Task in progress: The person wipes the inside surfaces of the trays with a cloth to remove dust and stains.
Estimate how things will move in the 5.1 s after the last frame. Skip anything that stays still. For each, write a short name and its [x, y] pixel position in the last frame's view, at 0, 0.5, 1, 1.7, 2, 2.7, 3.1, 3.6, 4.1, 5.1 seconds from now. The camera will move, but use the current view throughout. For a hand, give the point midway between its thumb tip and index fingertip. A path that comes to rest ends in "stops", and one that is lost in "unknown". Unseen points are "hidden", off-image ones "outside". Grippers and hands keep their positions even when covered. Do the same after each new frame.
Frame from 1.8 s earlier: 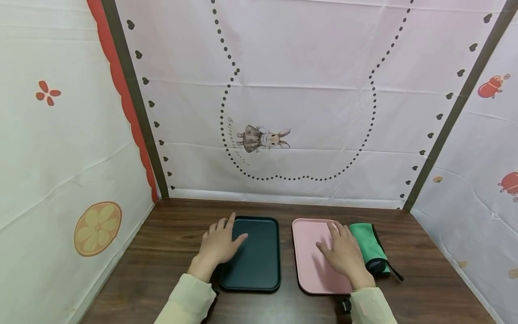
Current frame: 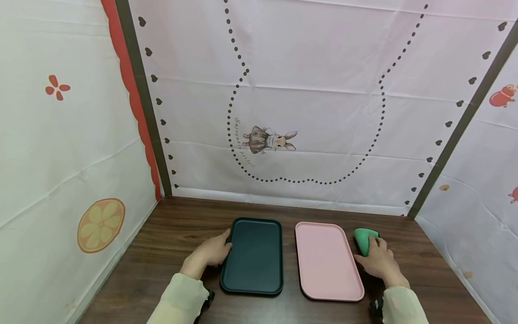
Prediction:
green cloth with black trim: [368, 245] [368, 244] [370, 242] [372, 241] [373, 240] [365, 234] [350, 234] [338, 234] [323, 235] [293, 241]
right hand: [352, 243] [359, 245] [364, 242] [368, 243] [369, 241] [360, 236] [346, 234] [332, 235] [319, 236] [291, 243]

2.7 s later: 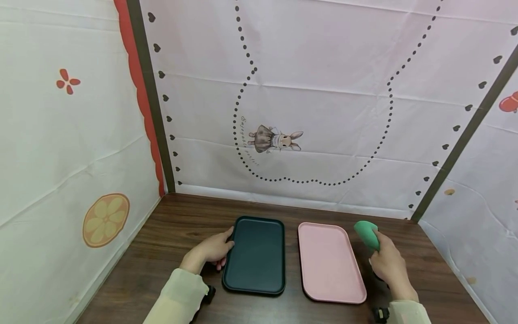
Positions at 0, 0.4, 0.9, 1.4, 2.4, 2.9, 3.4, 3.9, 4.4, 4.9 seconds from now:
green cloth with black trim: [369, 237] [354, 236] [342, 236] [327, 236] [297, 242] [286, 246] [276, 251] [272, 256] [270, 259] [267, 264]
right hand: [364, 238] [350, 236] [336, 236] [323, 237] [294, 243] [284, 247] [275, 252] [270, 259] [268, 263] [265, 270]

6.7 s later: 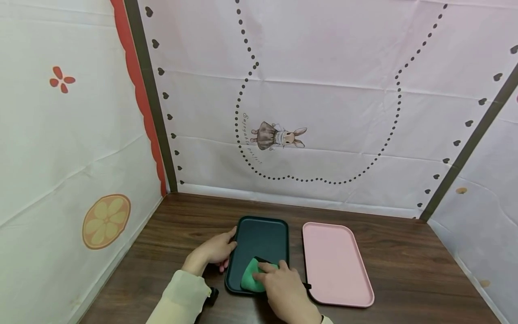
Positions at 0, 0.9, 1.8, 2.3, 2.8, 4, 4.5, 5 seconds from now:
green cloth with black trim: [255, 276] [251, 267] [248, 258] [248, 252] [248, 247] [249, 240] [248, 235] [247, 233]
right hand: [248, 282] [245, 273] [243, 262] [243, 256] [243, 251] [244, 241] [243, 237] [242, 234]

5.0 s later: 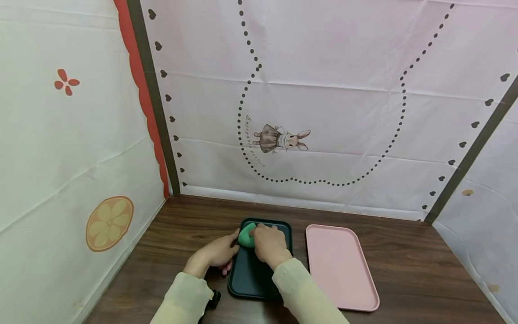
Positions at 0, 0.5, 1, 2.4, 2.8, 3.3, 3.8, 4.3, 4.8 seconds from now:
green cloth with black trim: [248, 237] [249, 233] [248, 230] [254, 231] [259, 231] [266, 231] [270, 231] [274, 231] [274, 232]
right hand: [243, 238] [243, 234] [243, 231] [251, 233] [257, 234] [265, 234] [271, 234] stops

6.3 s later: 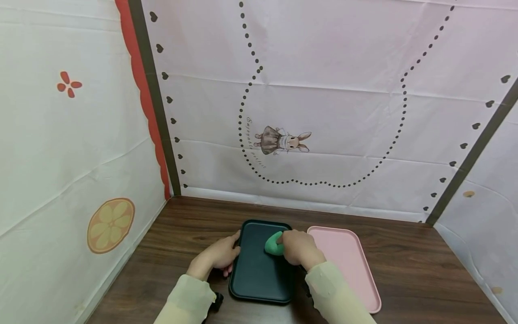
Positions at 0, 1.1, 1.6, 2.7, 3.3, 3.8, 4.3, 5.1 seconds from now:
green cloth with black trim: [276, 244] [275, 255] [275, 261] [276, 270] [276, 276] [275, 280] [272, 284] [262, 284]
right hand: [272, 243] [272, 254] [273, 261] [274, 270] [274, 275] [275, 279] [269, 283] [259, 285]

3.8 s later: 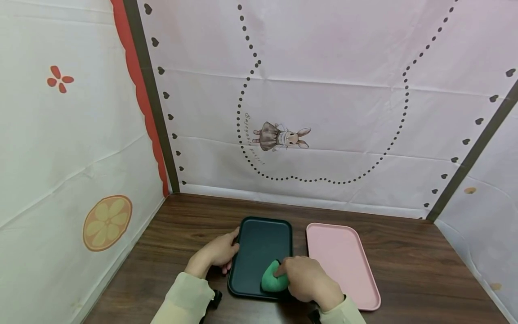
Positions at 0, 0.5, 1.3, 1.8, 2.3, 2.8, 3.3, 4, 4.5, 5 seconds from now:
green cloth with black trim: [274, 278] [271, 282] [261, 282] [257, 280] [251, 279] [245, 276] [242, 273] [241, 270] [242, 264] [242, 260]
right hand: [274, 277] [268, 281] [258, 283] [254, 283] [247, 284] [242, 282] [240, 280] [238, 274] [238, 267] [239, 261]

